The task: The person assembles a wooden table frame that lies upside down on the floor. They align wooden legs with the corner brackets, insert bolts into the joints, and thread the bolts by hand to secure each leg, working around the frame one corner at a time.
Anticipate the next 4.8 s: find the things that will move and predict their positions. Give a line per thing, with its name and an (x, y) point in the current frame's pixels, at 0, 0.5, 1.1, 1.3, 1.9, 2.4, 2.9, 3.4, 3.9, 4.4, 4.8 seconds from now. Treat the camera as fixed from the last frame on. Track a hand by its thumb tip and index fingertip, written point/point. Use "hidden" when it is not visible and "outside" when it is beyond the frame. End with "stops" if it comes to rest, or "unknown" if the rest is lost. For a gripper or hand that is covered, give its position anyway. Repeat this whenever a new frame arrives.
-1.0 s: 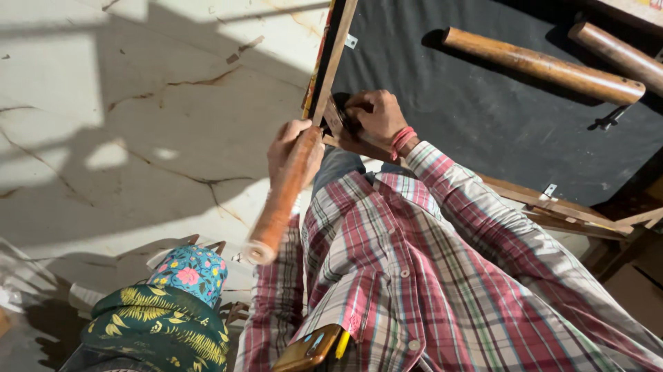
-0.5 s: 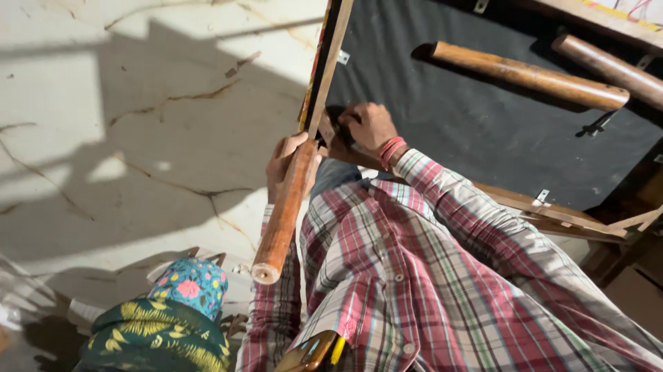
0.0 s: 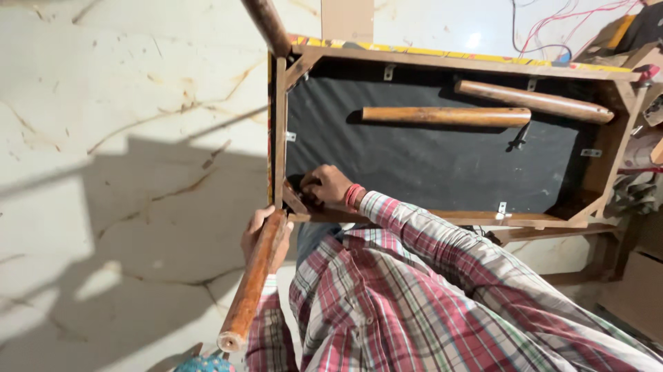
round wooden table leg: (255, 279) (249, 276) (252, 273) (245, 272) (263, 244) (266, 225) (269, 222) (273, 220) (282, 186) (286, 195) (289, 213)
dark metal bolt: (307, 193) (300, 189) (296, 185) (300, 188) (304, 183) (298, 176) hidden hidden hidden hidden hidden
left hand: (290, 222)/(273, 210) (289, 221)/(271, 208) (290, 226)/(273, 210) (289, 223)/(270, 211) (286, 217)/(270, 205) (286, 208)/(274, 194) (286, 180)/(280, 174) (256, 191)/(261, 181) (282, 199)/(270, 184) (283, 203)/(271, 189) (284, 201)/(273, 191)
right hand: (311, 188)/(302, 184) (306, 188)/(306, 182) (295, 181)/(309, 186) (304, 186)/(297, 183) (301, 178)/(299, 178) (299, 171)/(303, 173) (303, 175)/(307, 176) (297, 169)/(287, 164) (274, 171)/(276, 166) (289, 165)/(288, 161) (303, 170)/(300, 166)

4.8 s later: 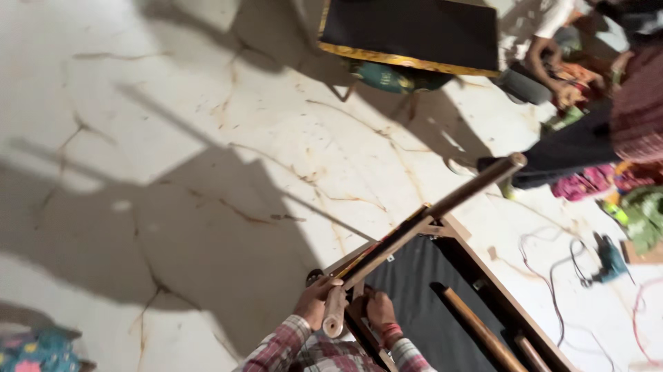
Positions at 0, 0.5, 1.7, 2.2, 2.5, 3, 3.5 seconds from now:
round wooden table leg: (335, 310) (325, 317) (320, 337) (315, 343) (317, 343) (326, 347) (334, 353)
left hand: (341, 299)/(341, 285) (336, 285)/(339, 284) (336, 294)/(336, 297) (335, 294)/(337, 297) (339, 308)/(343, 295) (335, 315)/(340, 295) (339, 311)/(341, 295)
right hand: (367, 293)/(366, 289) (367, 290)/(366, 292) (370, 299)/(368, 301) (371, 307)/(369, 295) (372, 312)/(371, 292) (370, 307)/(369, 305) (370, 308)/(369, 299)

